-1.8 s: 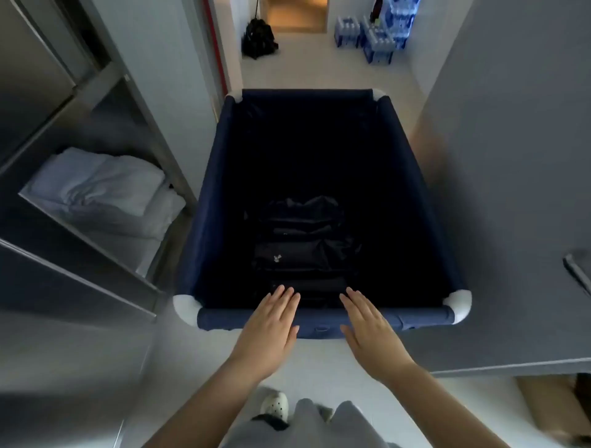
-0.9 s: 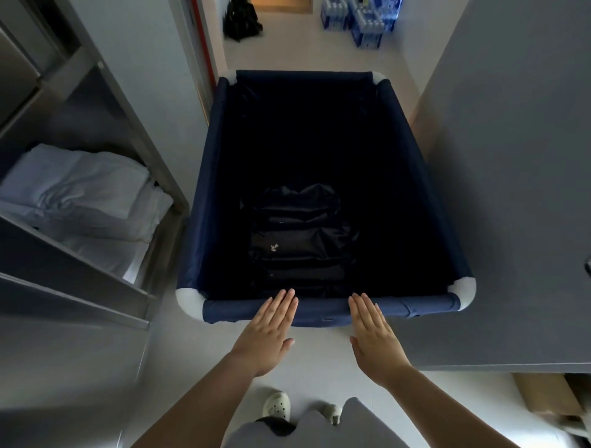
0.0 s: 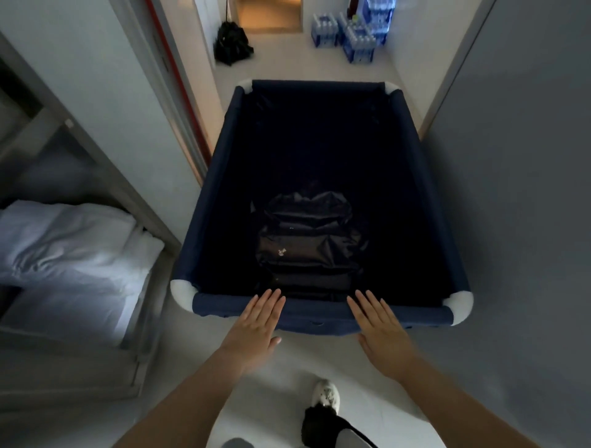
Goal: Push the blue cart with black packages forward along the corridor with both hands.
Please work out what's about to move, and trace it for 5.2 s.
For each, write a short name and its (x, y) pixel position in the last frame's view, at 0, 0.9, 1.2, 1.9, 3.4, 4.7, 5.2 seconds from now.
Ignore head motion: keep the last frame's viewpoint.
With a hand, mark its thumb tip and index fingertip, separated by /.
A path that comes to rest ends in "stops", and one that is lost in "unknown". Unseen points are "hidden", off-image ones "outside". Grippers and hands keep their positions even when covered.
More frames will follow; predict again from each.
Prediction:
navy blue fabric laundry cart: (319, 199) (320, 123) (320, 101) (332, 53) (333, 2) (320, 5) (316, 12)
left hand: (282, 331)/(281, 293) (291, 219)/(289, 190) (294, 191)/(293, 164) (309, 122)/(306, 105) (324, 53)/(319, 40) (345, 49)/(342, 36) (340, 63)/(346, 53)
right hand: (360, 339)/(352, 301) (342, 218)/(347, 207) (340, 188)/(347, 181) (343, 117)/(349, 115) (348, 49)/(349, 48) (365, 37)/(365, 41) (357, 48)/(363, 41)

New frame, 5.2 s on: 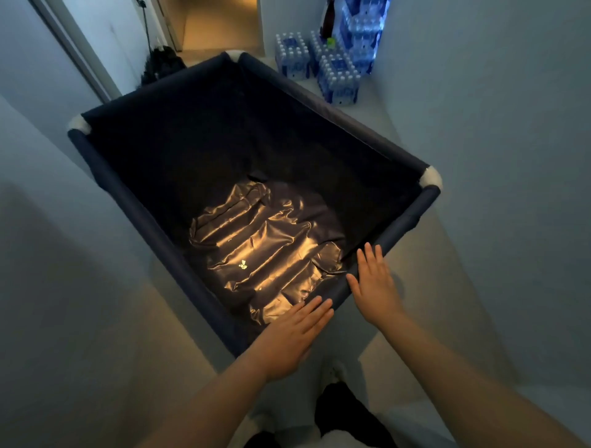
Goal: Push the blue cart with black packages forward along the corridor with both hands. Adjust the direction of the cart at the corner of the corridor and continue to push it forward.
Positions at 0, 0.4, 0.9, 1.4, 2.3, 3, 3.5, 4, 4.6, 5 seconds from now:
navy blue fabric laundry cart: (249, 189) (235, 212) (260, 215) (269, 232) (233, 221) (254, 194) (284, 170) (290, 124) (305, 100) (319, 78)
left hand: (312, 342)/(326, 309) (268, 381)/(284, 335) (311, 406)/(324, 364) outside/(379, 405) (211, 347)/(239, 320) (191, 278)/(219, 261) (193, 205)/(211, 188) (217, 135)/(232, 124) (236, 109)/(251, 100) unknown
right hand: (349, 272)/(361, 248) (336, 324)/(357, 299) (376, 329)/(395, 303) (421, 347)/(438, 319) (254, 371)/(273, 339) (222, 317)/(229, 286) (203, 265)/(211, 224) (208, 187)/(221, 159) (224, 148)/(238, 124) unknown

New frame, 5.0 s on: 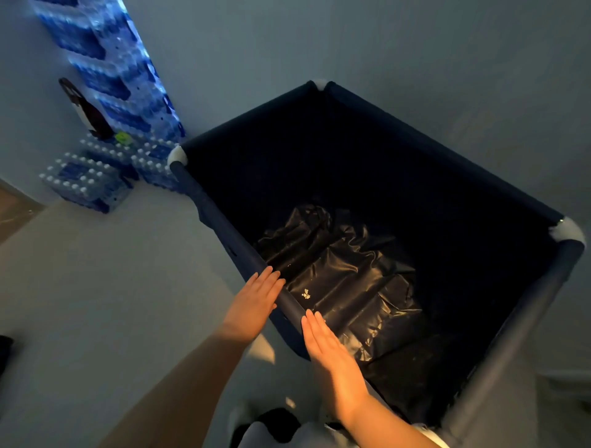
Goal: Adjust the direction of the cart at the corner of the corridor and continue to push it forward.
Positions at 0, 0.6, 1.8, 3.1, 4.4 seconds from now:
navy blue fabric laundry cart: (362, 236) (315, 182) (345, 224) (461, 270) (402, 171)

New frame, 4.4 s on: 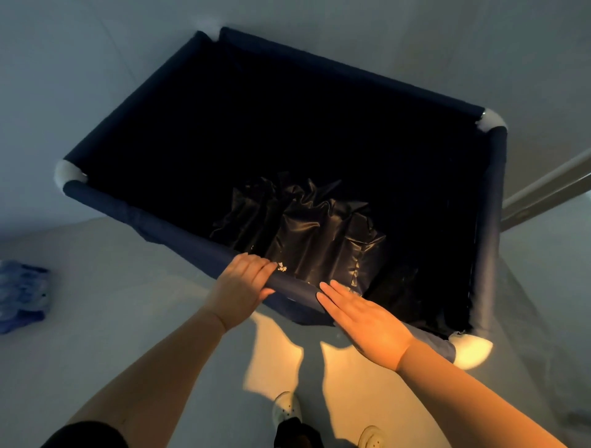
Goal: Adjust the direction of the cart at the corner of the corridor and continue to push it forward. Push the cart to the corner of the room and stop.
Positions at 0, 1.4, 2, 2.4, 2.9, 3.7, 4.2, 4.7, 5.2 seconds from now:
navy blue fabric laundry cart: (309, 180) (258, 264) (308, 262) (339, 237) (402, 187) (434, 149) (394, 145) (324, 144) (269, 155)
left hand: (274, 284)/(272, 262) (357, 368)/(344, 338) (414, 346)/(431, 318) (445, 321)/(464, 294) (491, 277)/(505, 252) (475, 235)/(478, 217) (433, 229)/(437, 212) (375, 234)/(377, 214) (329, 244)/(329, 222)
right hand: (352, 329)/(324, 290) (443, 325)/(402, 317) (473, 315)/(459, 285) (508, 294)/(492, 266) (542, 268)/(531, 241) (513, 246)/(520, 221) (476, 240)/(479, 217) (417, 236)/(423, 213) (374, 241)/(375, 217)

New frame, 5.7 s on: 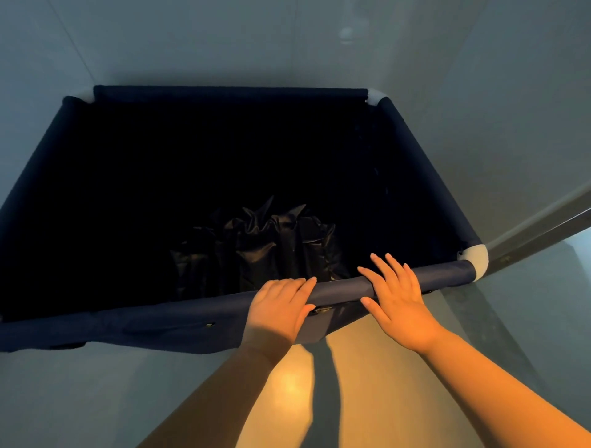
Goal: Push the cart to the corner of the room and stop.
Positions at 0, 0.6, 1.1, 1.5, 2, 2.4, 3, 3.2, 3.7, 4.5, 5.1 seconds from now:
navy blue fabric laundry cart: (226, 203) (283, 203) (334, 193) (366, 180) (353, 170) (334, 175) (330, 179) (341, 182) (359, 176) (358, 156) (385, 163)
left hand: (312, 308)/(309, 279) (395, 300)/(400, 268) (467, 270)/(474, 241) (494, 248)/(502, 223) (467, 234)/(472, 212) (439, 247)/(447, 222) (440, 249)/(443, 225) (457, 251)/(462, 224) (487, 234)/(500, 203) (482, 200)/(479, 182) (398, 184)/(385, 161)
right hand: (363, 294)/(361, 265) (451, 276)/(437, 253) (514, 256)/(500, 237) (540, 243)/(526, 229) (506, 232)/(499, 218) (489, 232)/(480, 217) (487, 233)/(481, 214) (512, 228)/(501, 212) (537, 213)/(523, 199) (523, 183)/(509, 174) (461, 170)/(462, 145)

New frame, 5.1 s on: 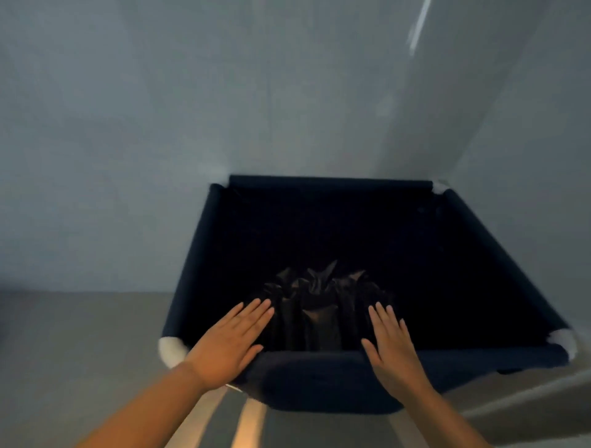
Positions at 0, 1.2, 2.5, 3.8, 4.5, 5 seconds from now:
navy blue fabric laundry cart: (346, 277) (346, 277) (336, 268) (341, 272) stops
left hand: (263, 344)/(267, 311) (132, 218)/(140, 188) (149, 279)/(170, 266) (163, 276)/(185, 266) (164, 275)/(184, 264) (164, 273)/(182, 261)
right hand: (364, 334)/(373, 303) (178, 235)/(201, 214) (137, 327)/(165, 321) (145, 331)/(169, 322) (145, 328)/(170, 320) (146, 326)/(170, 319)

